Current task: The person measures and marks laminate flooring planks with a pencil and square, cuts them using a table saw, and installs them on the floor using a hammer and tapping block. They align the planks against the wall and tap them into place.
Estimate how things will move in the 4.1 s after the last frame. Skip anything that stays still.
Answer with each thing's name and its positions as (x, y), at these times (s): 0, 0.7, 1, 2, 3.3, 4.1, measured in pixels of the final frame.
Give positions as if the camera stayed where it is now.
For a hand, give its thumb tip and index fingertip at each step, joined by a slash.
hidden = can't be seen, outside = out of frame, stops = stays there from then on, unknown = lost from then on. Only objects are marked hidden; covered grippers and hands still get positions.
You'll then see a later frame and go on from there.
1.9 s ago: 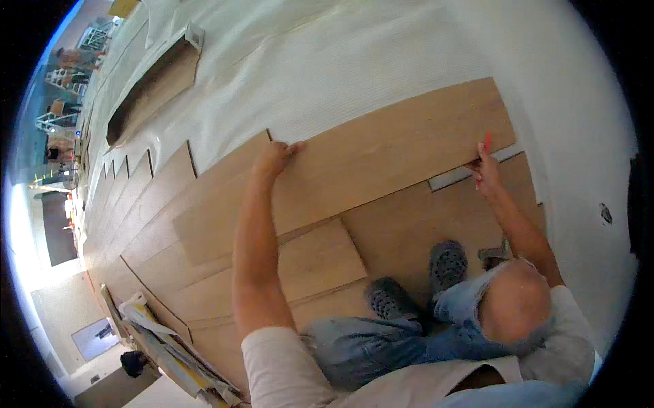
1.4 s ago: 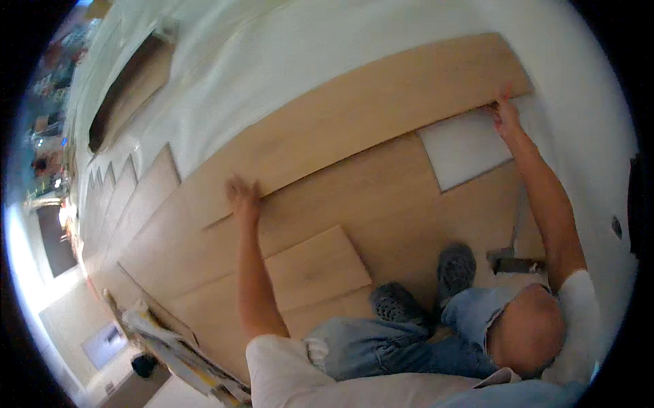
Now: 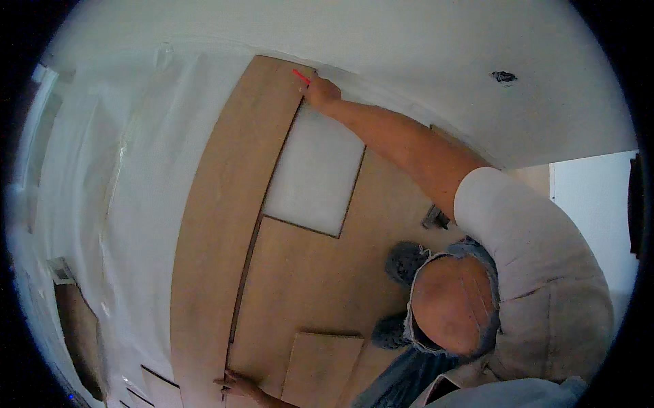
long wood laminate plank: (218, 214) (221, 208) (223, 208) (192, 314) (189, 328) (203, 251)
red pencil: (304, 79) (306, 71) (312, 67) (240, 280) (236, 327) (241, 259)
right hand: (300, 88)/(312, 82) (300, 82)/(312, 74) (304, 79)/(317, 73) (233, 301)/(250, 292) (226, 336)/(227, 331) (251, 248)/(251, 244)

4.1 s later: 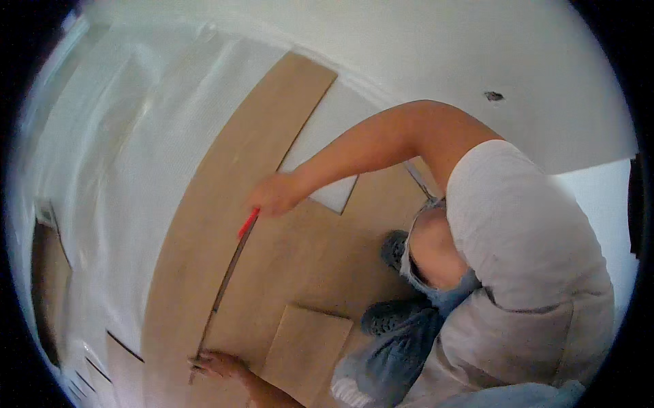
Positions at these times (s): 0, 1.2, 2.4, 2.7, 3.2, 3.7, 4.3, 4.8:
long wood laminate plank: (213, 209) (218, 198) (185, 269) stops
red pencil: (248, 223) (359, 130) (172, 287) (174, 279) (178, 283) (179, 283) (186, 290) (188, 289)
metal try square: (420, 182) (420, 182) (177, 292) (187, 302) (194, 305) stops
left hand: (198, 352)/(187, 359) (215, 366)/(204, 375) (208, 342)/(194, 340) (213, 332)/(193, 334) (213, 335)/(200, 333) (215, 328)/(183, 310) (216, 328)/(186, 304) (216, 326)/(186, 302)
right hand: (262, 213)/(261, 211) (368, 138)/(365, 128) (189, 295)/(188, 277) (182, 277)/(179, 266) (186, 277)/(182, 270) (189, 276)/(183, 268) (193, 280)/(187, 273) (193, 277)/(186, 274)

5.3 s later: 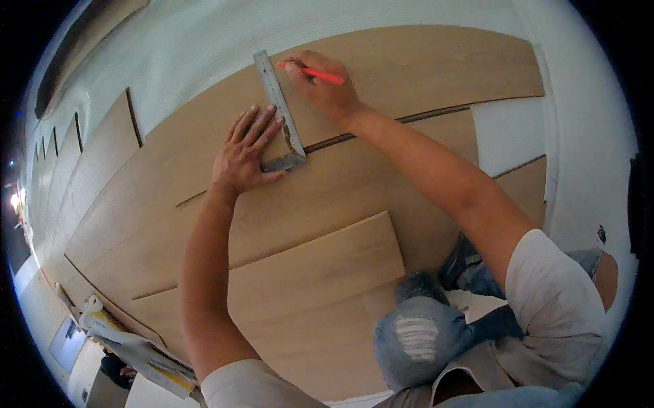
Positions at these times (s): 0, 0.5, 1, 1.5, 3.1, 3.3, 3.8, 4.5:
second wood laminate plank: (286, 280) (286, 280) (286, 280) (286, 280) (264, 277) (255, 289) (235, 289) (302, 282)
red pencil: (315, 73) (291, 77) (353, 176) (541, 194) hidden hidden hidden (500, 216)
metal try square: (285, 122) (284, 123) (286, 120) (281, 126) (527, 197) stops
left hand: (280, 170)/(282, 118) (282, 170)/(281, 119) (282, 169)/(282, 117) (278, 169)/(277, 120) (351, 278)/(353, 275) (361, 265)/(365, 264) (356, 267)/(361, 263) (271, 332)/(267, 315)
right hand: (291, 69)/(294, 60) (276, 73)/(277, 63) (339, 177)/(337, 168) (546, 214)/(549, 209) (461, 180)/(458, 166) (388, 211)/(386, 197) (377, 216)/(374, 211) (467, 206)/(455, 198)

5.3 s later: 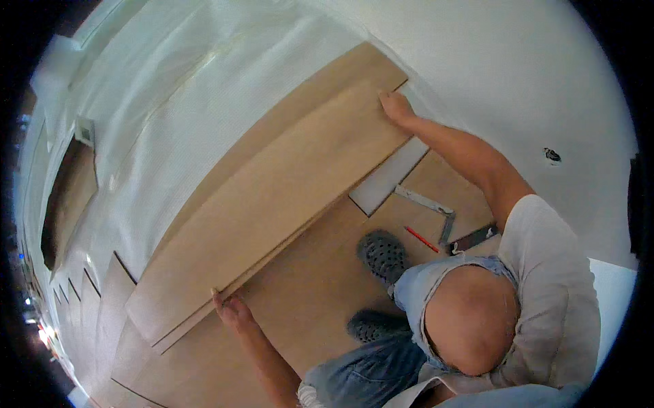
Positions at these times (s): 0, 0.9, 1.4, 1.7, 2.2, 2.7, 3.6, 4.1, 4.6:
long wood laminate plank: (261, 138) (271, 219) (274, 224) (268, 218) (244, 240) hidden hidden hidden hidden
second wood laminate plank: (268, 199) (253, 179) (235, 195) (232, 185) (199, 234) hidden hidden hidden hidden
left hand: (221, 294)/(219, 289) (219, 239)/(193, 199) (215, 178)/(201, 187) (213, 174)/(205, 193) (178, 188)/(173, 217) unknown
right hand: (381, 93)/(386, 104) (341, 136)/(339, 154) (336, 133)/(331, 144) (337, 129)/(329, 139) (331, 124)/(321, 137) unknown

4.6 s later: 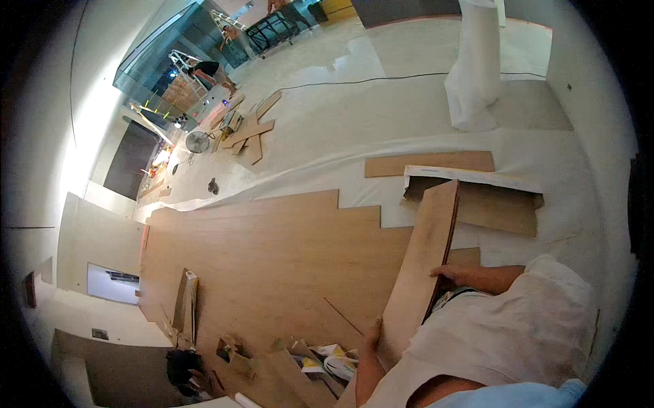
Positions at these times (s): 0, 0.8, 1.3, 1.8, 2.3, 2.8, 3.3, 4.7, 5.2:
long wood laminate plank: (429, 298) (302, 238) (261, 229) (226, 204) (207, 190) (205, 170) (199, 157) hidden hidden
second wood laminate plank: (412, 291) (275, 226) (241, 218) (210, 195) (194, 183) (194, 164) (190, 150) (212, 135) (227, 143)
right hand: (429, 275)/(430, 278) (284, 218)/(293, 223) (259, 207)/(268, 211) (228, 179)/(232, 183) (210, 168)/(214, 172) (210, 153)/(215, 157) (206, 139)/(210, 143) (230, 135)/(233, 139) (244, 144)/(248, 148)

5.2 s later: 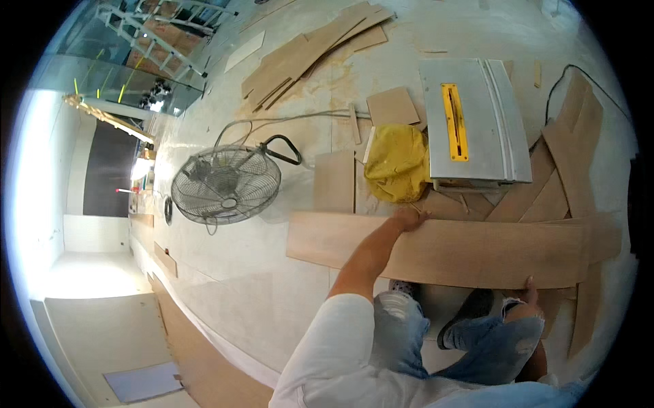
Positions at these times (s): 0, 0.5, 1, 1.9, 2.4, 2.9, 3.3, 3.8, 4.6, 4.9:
second wood laminate plank: (439, 252) (440, 246) (450, 242) (450, 242) (450, 242) (452, 243) (439, 239) (443, 248) (442, 258) outside
left hand: (430, 213)/(413, 223) (428, 208)/(415, 210) (412, 235)/(405, 214) (406, 218)/(403, 200) (395, 237)/(396, 222) (411, 219)/(406, 215) (413, 224)/(411, 203) (404, 228)/(397, 208) (387, 257)/(385, 258) (378, 236)/(373, 226)
right hand: (532, 274)/(522, 276) (532, 283)/(524, 285) (530, 288)/(522, 291) (605, 313)/(617, 273) unknown

